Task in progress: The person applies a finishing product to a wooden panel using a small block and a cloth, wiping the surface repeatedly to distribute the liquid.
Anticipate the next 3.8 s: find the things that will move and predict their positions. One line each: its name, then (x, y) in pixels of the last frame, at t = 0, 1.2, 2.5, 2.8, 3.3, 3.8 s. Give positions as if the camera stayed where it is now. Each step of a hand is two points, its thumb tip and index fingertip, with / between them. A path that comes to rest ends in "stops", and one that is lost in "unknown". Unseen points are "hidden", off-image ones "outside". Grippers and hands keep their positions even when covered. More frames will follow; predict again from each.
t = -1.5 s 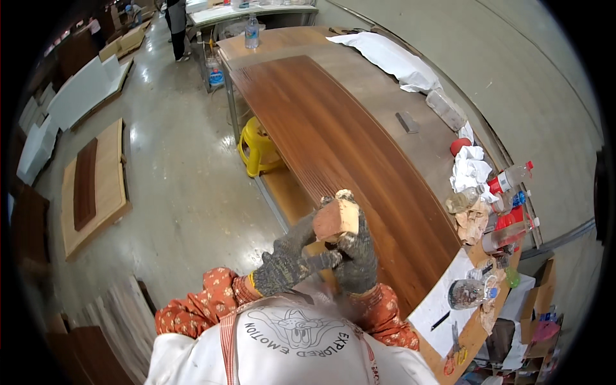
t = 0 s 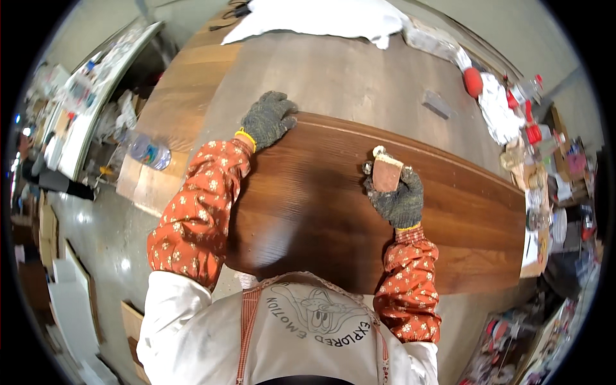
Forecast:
sandpaper-covered sponge block: (387, 173) (341, 112) (348, 127) (319, 119) (402, 172) (472, 214)
glossy brown wooden panel: (356, 207) (366, 206) (378, 206) (375, 207) (377, 201) (377, 201)
left hand: (292, 117)/(291, 105) (280, 203)/(263, 176) (280, 205)/(262, 181) (280, 200)/(261, 177) (326, 226)/(317, 179) (474, 236)/(476, 193)
right hand: (408, 167)/(380, 154) (340, 123)/(337, 94) (360, 127)/(335, 124) (345, 127)/(328, 122) (411, 190)/(405, 155) (465, 234)/(468, 207)

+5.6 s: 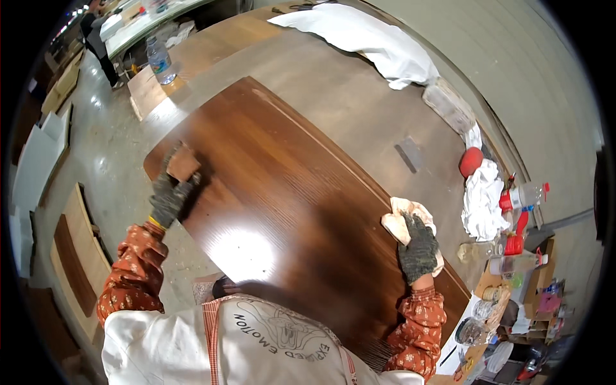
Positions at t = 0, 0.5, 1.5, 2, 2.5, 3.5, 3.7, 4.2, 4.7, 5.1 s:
sandpaper-covered sponge block: (183, 164) (183, 164) (182, 165) (181, 164) (180, 161) (194, 193) (192, 192) (186, 190) (140, 180) (125, 187)
stained beige cloth: (409, 223) (268, 93) (281, 94) (281, 97) (274, 93) (217, 90) (169, 127) (327, 95) (334, 116) (179, 129)
left hand: (194, 181)/(186, 154) (186, 170)/(178, 145) (183, 175)/(180, 150) (180, 173)/(177, 150) (176, 171)/(176, 150) (197, 193)/(189, 174) (195, 198)/(187, 177) (185, 193)/(180, 178) (150, 184)/(147, 169) (135, 189)/(131, 176)
right hand: (402, 238)/(404, 212) (275, 100)/(272, 86) (280, 103)/(274, 98) (275, 106)/(281, 98) (261, 95)/(274, 93) (218, 114)/(211, 101) (183, 150)/(169, 135) (315, 96)/(327, 92) (340, 125)/(339, 111) (173, 149)/(168, 139)

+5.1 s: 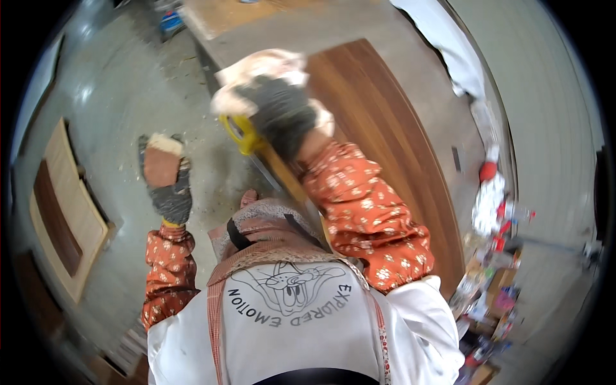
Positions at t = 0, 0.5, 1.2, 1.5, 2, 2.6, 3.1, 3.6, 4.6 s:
sandpaper-covered sponge block: (163, 161) (191, 153) (336, 182) (340, 147) (289, 126) (299, 143) (307, 152) (318, 177) (388, 232)
stained beige cloth: (269, 85) (340, 253) (444, 313) (421, 281) (400, 300) (376, 291) (389, 311) (456, 279) (453, 287)
left hand: (179, 161)/(172, 143) (208, 159)/(206, 133) (320, 203)/(341, 193) (317, 176)/(337, 171) (284, 151)/(293, 130) (299, 169)/(303, 153) (302, 180)/(308, 164) (318, 208)/(329, 186) (371, 255)/(409, 214)
right hand: (250, 109)/(239, 92) (336, 279)/(345, 268) (434, 336)/(443, 334) (421, 309)/(428, 306) (395, 318)/(403, 316) (374, 300)/(385, 297) (379, 319)/(395, 312) (434, 295)/(462, 288) (374, 254)/(397, 225)

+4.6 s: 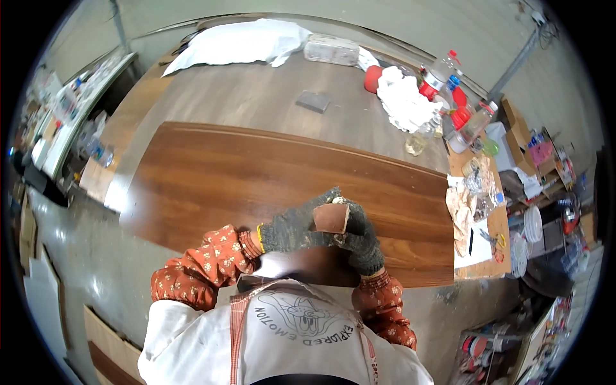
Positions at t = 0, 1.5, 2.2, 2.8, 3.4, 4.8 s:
sandpaper-covered sponge block: (331, 218) (431, 235) (445, 176) (436, 182) (387, 258) (444, 127)
glossy brown wooden panel: (289, 197) (289, 197) (307, 218) (285, 204) (277, 203) (195, 274)
left hand: (328, 240)/(339, 196) (434, 161)/(430, 138) (360, 236)/(358, 223) (314, 291)/(308, 281) (283, 336)/(284, 319) unknown
right hand: (333, 238)/(336, 209) (429, 246)/(432, 230) (445, 186)/(446, 177) (436, 188)/(442, 179) (387, 270)/(396, 247) (449, 180)/(423, 147)

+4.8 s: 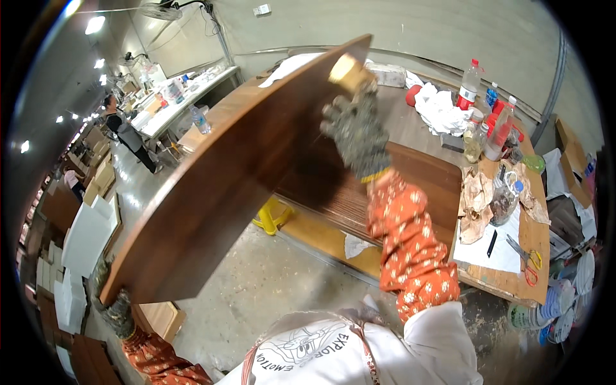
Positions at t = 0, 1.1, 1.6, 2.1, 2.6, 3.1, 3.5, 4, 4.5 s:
sandpaper-covered sponge block: (350, 74) (325, 217) (345, 178) (351, 177) (332, 151) (336, 159) (379, 171) (368, 159) (366, 157)
glossy brown wooden panel: (231, 168) (273, 191) (290, 174) (284, 168) (352, 171) stops
stained beige cloth: (475, 203) (475, 203) (475, 203) (475, 203) (475, 203) (475, 203) (475, 203) (480, 200) (437, 164)
left hand: (117, 286)/(106, 267) (174, 245)/(179, 240) (199, 201)/(194, 197) (200, 178)/(197, 179) (227, 146)/(224, 141) (306, 158)/(325, 142) (376, 187)/(386, 165) (369, 172)/(366, 150) (367, 169)/(365, 147)
right hand: (370, 107)/(349, 91) (337, 210)/(322, 216) (355, 173)/(342, 177) (360, 172)/(349, 174) (343, 170)/(341, 158) (332, 167)/(339, 157) (381, 185)/(391, 172) (473, 199)/(480, 189) (456, 156)/(459, 146)

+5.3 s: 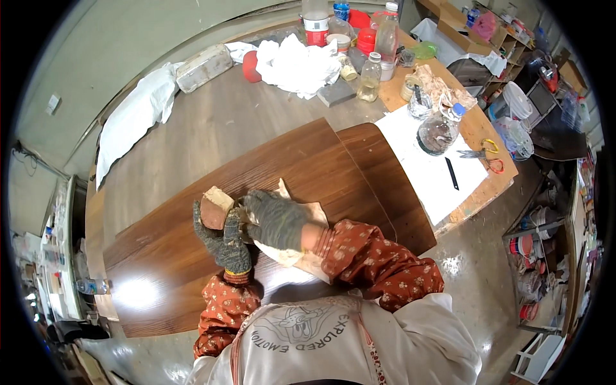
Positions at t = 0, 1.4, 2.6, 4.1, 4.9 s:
sandpaper-covered sponge block: (216, 208) (407, 131) hidden (399, 117) (399, 117)
stained beige cloth: (289, 234) (281, 234) (248, 218) (248, 211) (312, 223)
small clear bottle of yellowish liquid: (370, 78) (370, 78) (371, 71) (328, 150) (359, 168)
left hand: (232, 212)/(199, 203) (304, 250)/(284, 210) (259, 234)/(246, 212) (254, 217)/(233, 202) (330, 232)/(315, 201)
right hand: (247, 226)/(246, 200) (399, 136)/(415, 127) (350, 77)/(379, 70) (321, 156)/(328, 146) (368, 173)/(366, 163)

